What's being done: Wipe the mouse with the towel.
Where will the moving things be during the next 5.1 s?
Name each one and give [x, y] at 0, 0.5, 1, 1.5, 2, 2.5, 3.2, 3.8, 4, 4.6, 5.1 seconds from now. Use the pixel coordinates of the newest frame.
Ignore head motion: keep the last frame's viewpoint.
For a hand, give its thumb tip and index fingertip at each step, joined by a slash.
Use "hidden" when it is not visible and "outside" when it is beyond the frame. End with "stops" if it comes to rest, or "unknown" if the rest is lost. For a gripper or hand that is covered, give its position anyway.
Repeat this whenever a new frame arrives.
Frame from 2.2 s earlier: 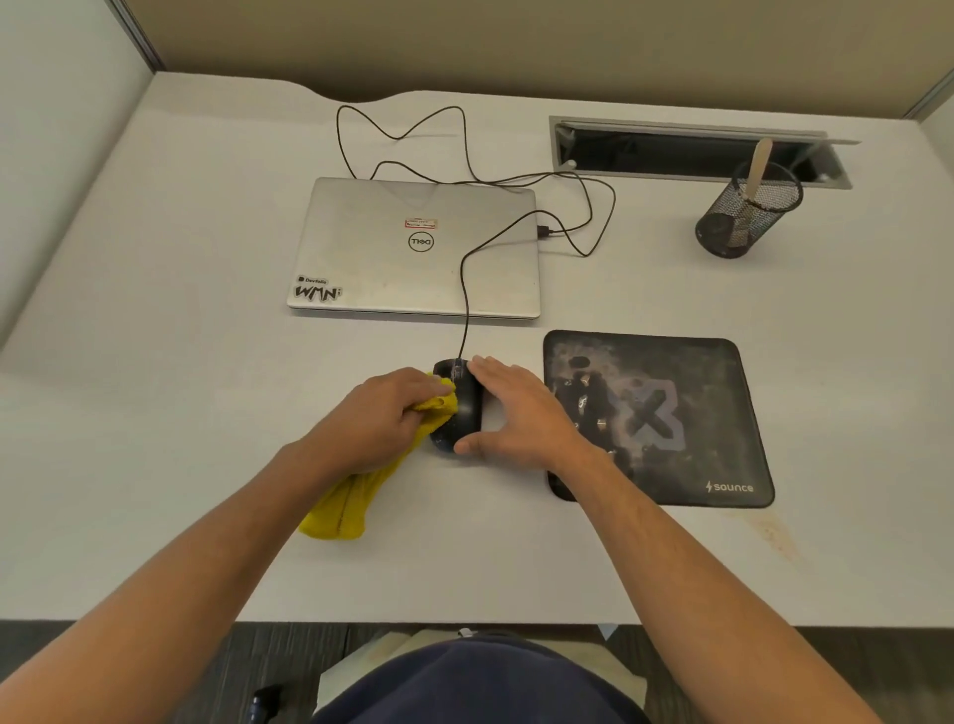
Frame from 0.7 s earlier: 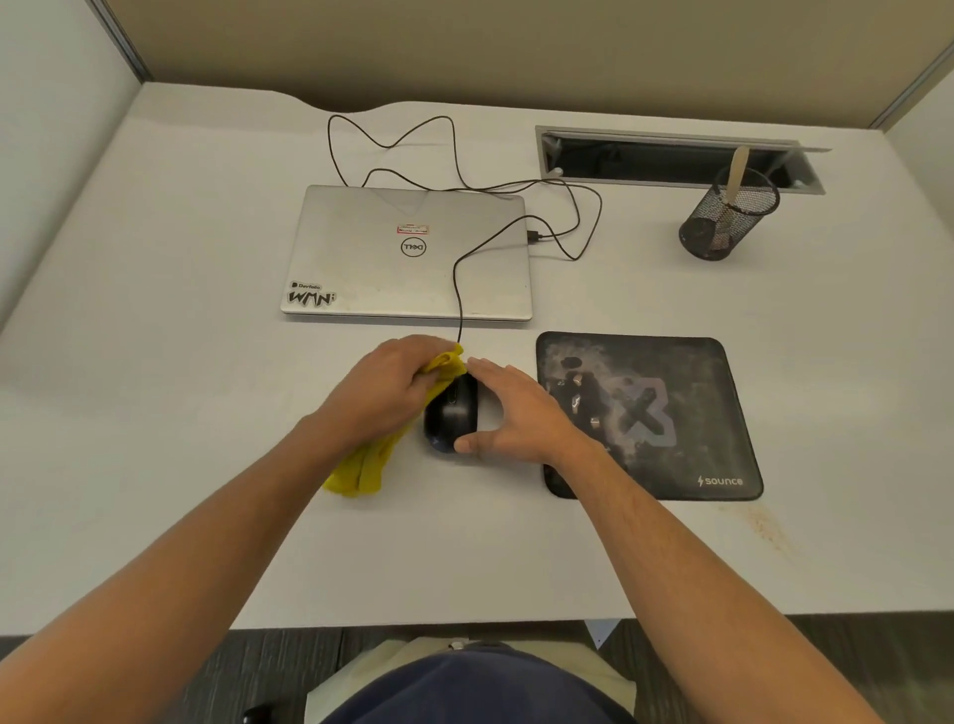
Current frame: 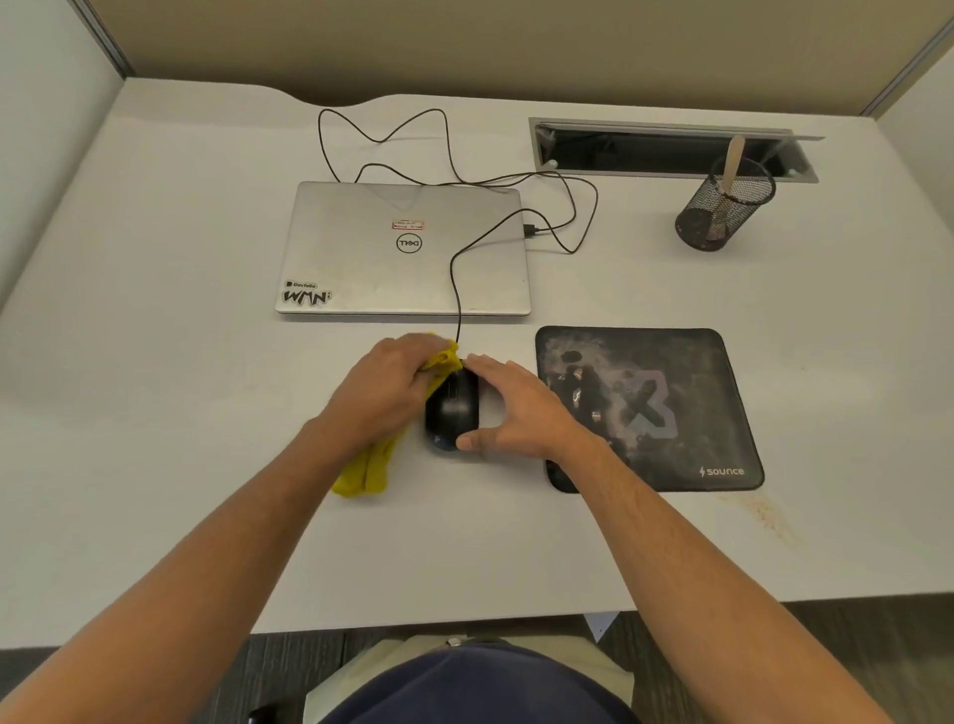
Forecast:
yellow towel: [385, 430] [375, 481] [364, 488] [397, 493] [401, 486] [480, 447] [522, 417] [500, 488] [493, 518] [483, 501] [480, 513]
left hand: [436, 364]/[450, 341] [423, 457]/[457, 429] [408, 457]/[431, 414] [429, 421]/[439, 392] [415, 406]/[412, 359] [483, 366]/[480, 352] [452, 455]/[430, 365] [448, 446]/[428, 376] [439, 444]/[429, 377] [448, 446]/[428, 373] [441, 441]/[426, 373]
right hand: [457, 438]/[468, 353] [453, 439]/[466, 354] [456, 439]/[466, 355] [457, 439]/[468, 355] [454, 439]/[472, 342] [482, 392]/[473, 363] [498, 365]/[498, 346] [484, 447]/[464, 416] [476, 475]/[455, 455] [473, 449]/[466, 417] [463, 453]/[452, 422]

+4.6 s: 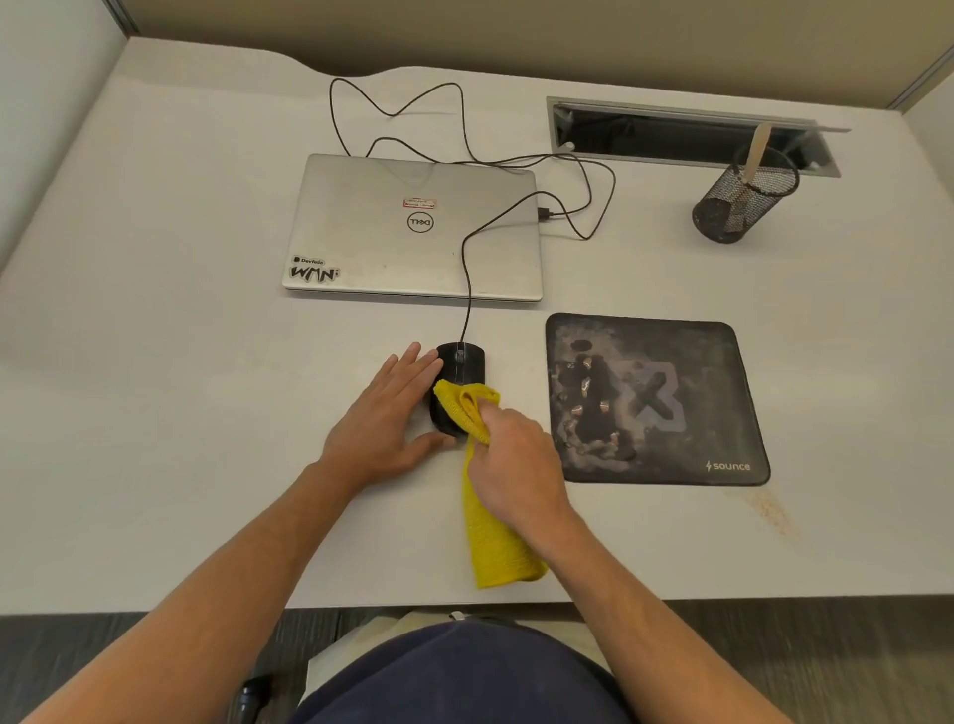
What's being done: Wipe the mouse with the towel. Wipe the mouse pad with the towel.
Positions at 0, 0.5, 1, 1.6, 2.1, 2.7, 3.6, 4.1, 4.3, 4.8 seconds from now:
yellow towel: [489, 487] [486, 499] [482, 499] [500, 398] [499, 463] [496, 502] [655, 403] [619, 408] [616, 441] [649, 415]
left hand: [454, 430]/[437, 356] [447, 426]/[434, 356] [447, 422]/[434, 356] [457, 428]/[436, 354] [450, 424]/[434, 357] [446, 425]/[435, 356] [563, 433]/[564, 383] [556, 434]/[552, 388] stops
right hand: [481, 435]/[474, 402] [471, 438]/[460, 406] [464, 450]/[455, 425] [483, 358]/[462, 331] [485, 428]/[464, 407] [477, 456]/[456, 426] [650, 348]/[669, 326] [602, 383]/[588, 343] [585, 414]/[570, 381] [623, 368]/[619, 330]

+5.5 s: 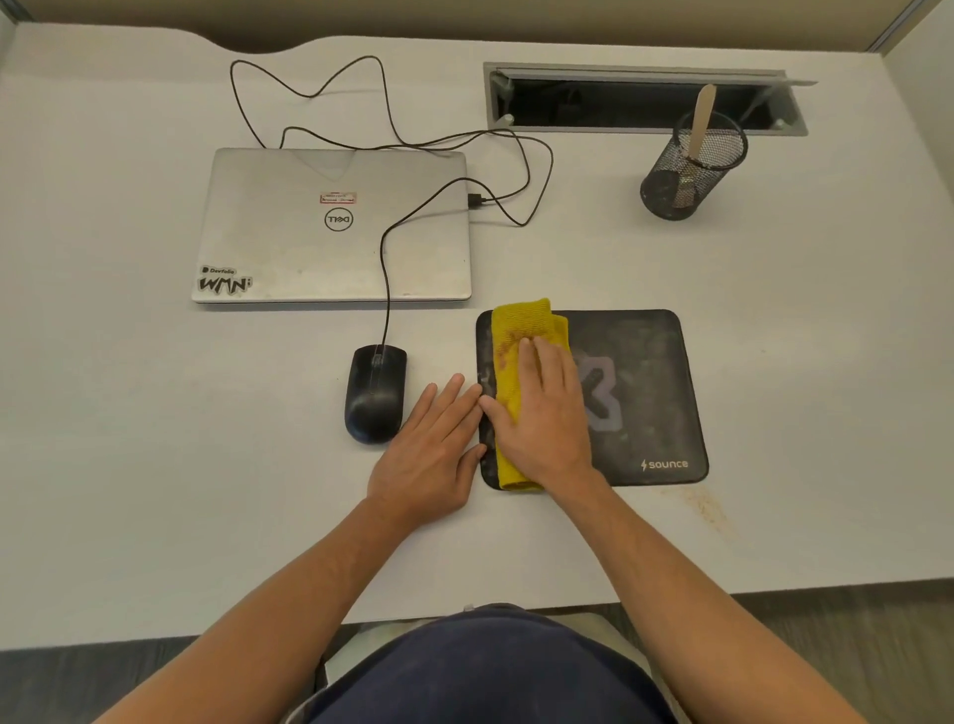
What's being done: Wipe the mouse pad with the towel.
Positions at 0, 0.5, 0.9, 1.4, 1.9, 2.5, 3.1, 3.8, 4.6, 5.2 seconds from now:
yellow towel: [526, 393] [520, 432] [548, 497] [543, 387] [550, 491] [561, 439] [541, 399] [547, 413] [538, 406] [543, 430]
right hand: [487, 392]/[527, 344] [519, 438]/[506, 388] [543, 493]/[507, 450] [548, 382]/[530, 365] [540, 470]/[521, 453] [530, 430]/[528, 383] [531, 395]/[515, 348] [525, 417]/[504, 368] [492, 386]/[500, 346] [497, 417]/[501, 381]

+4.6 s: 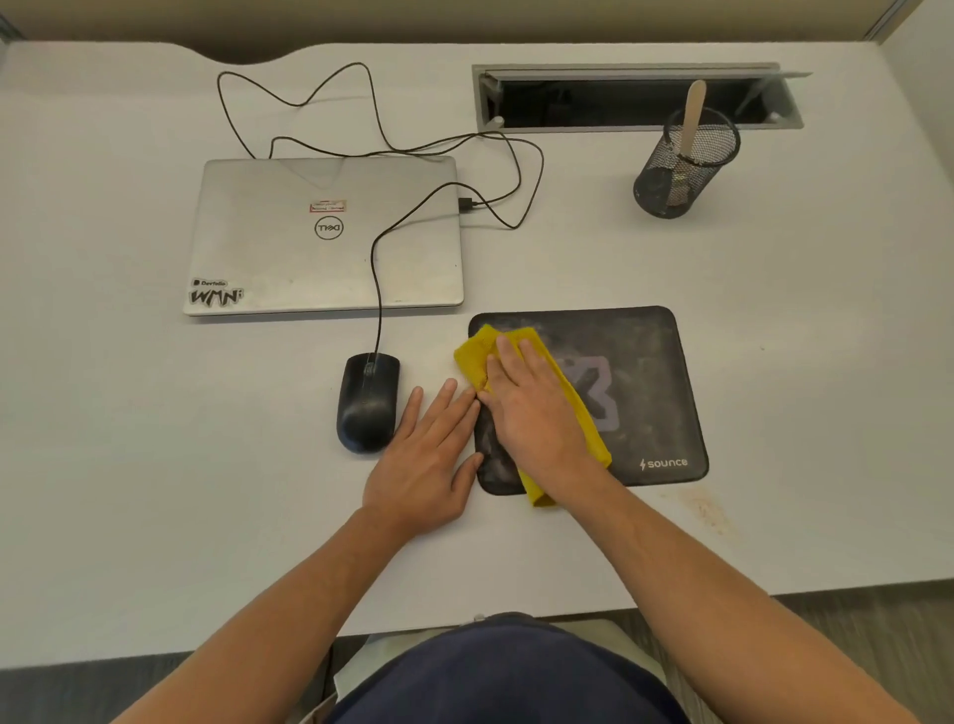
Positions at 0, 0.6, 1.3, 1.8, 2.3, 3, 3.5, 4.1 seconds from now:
yellow towel: [534, 411] [538, 435] [540, 407] [563, 491] [544, 483] [569, 484] [565, 442] [553, 431]
left hand: [478, 449]/[474, 396] [480, 449]/[476, 393] [479, 450]/[473, 396] [475, 451]/[474, 396] [475, 447]/[479, 397] [476, 447]/[475, 395] [473, 436]/[474, 396] [488, 389]/[481, 347]
right hand: [486, 392]/[494, 351] [492, 423]/[495, 387] [503, 389]/[500, 349] [524, 466]/[495, 450] [525, 452]/[499, 430] [558, 446]/[530, 424] [548, 402]/[553, 373] [528, 393]/[537, 361]

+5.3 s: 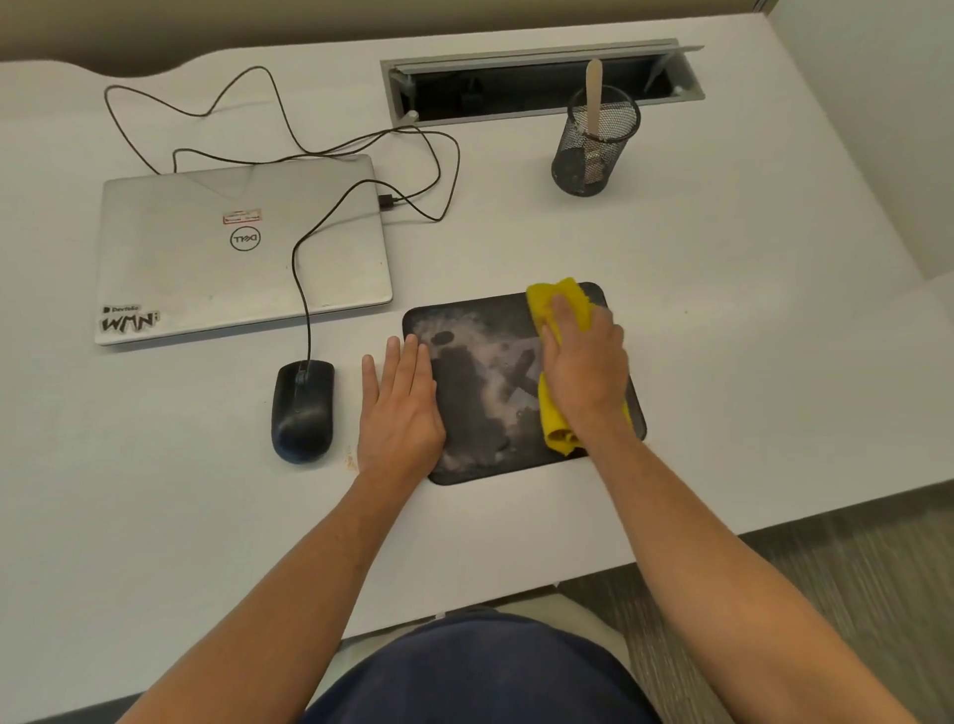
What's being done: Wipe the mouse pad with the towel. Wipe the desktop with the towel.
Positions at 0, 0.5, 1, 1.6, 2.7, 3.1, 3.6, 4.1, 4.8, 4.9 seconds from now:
yellow towel: [572, 366] [482, 379] [619, 341] [638, 368] [686, 335] [707, 331] [721, 328] stops
black printed mouse pad: [522, 381] [522, 381] [522, 381] [522, 381] [522, 381] [522, 381] [525, 381] [526, 373] [515, 302] [513, 304]
left hand: [422, 386]/[417, 341] [429, 388]/[418, 343] [424, 381]/[416, 338] [421, 385]/[415, 339] [432, 380]/[420, 339] [430, 362]/[413, 334] [433, 363]/[398, 330] [421, 338]/[408, 315] [420, 274]/[407, 241] [417, 278]/[408, 247]
right hand: [550, 329]/[565, 302] [446, 344]/[461, 316] [604, 300]/[619, 283] [620, 334]/[634, 304] [670, 291]/[698, 263] [678, 296]/[705, 272] [604, 339]/[620, 332] [612, 327]/[619, 322] [599, 260]/[606, 255] [601, 264]/[610, 255]

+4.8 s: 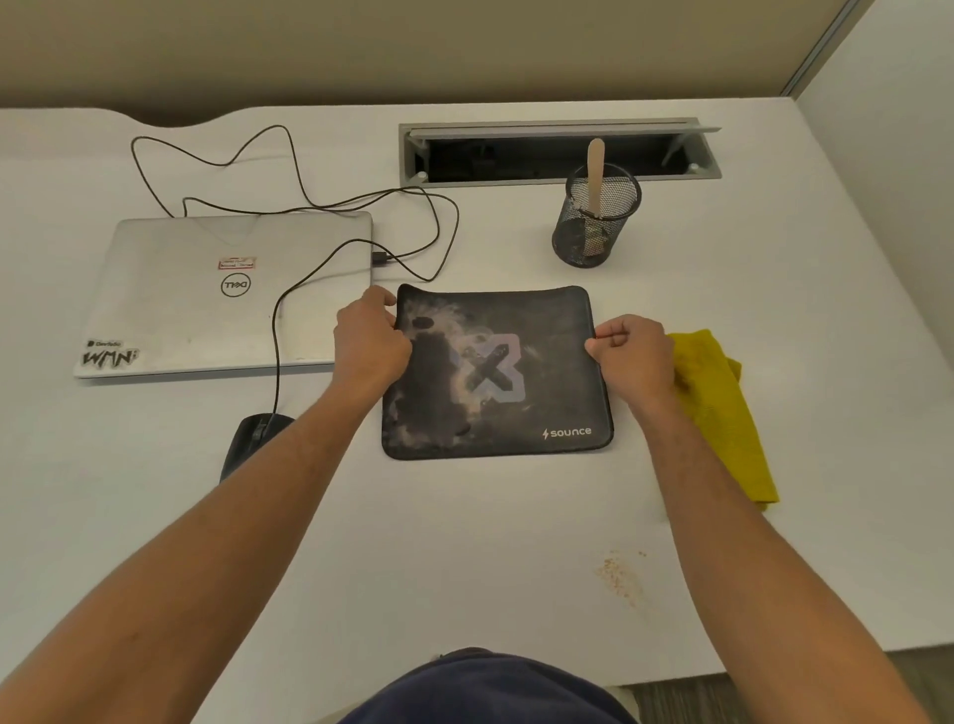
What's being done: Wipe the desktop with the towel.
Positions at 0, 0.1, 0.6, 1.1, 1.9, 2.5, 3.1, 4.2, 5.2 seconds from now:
yellow towel: [721, 418] [721, 418] [721, 418] [721, 418] [703, 419] [467, 430] [285, 500] [455, 601] [593, 675]
black wired mouse: [253, 452] [253, 452] [253, 452] [262, 462] [259, 464] [207, 464] [188, 484] stops
left hand: [398, 335]/[390, 300] [396, 339]/[390, 306] [379, 380]/[365, 358] [293, 467]/[235, 420] [288, 472]/[231, 435] [231, 470]/[168, 424] [213, 495]/[164, 447] [334, 521]/[354, 489] [449, 502]/[457, 456]
right hand: [588, 336]/[597, 332] [590, 340]/[602, 331] [613, 393]/[628, 372] [561, 416]/[584, 379] [683, 421]/[727, 398] [453, 425]/[481, 365] [254, 501]/[283, 451] [432, 602]/[473, 559] [609, 677]/[665, 676]

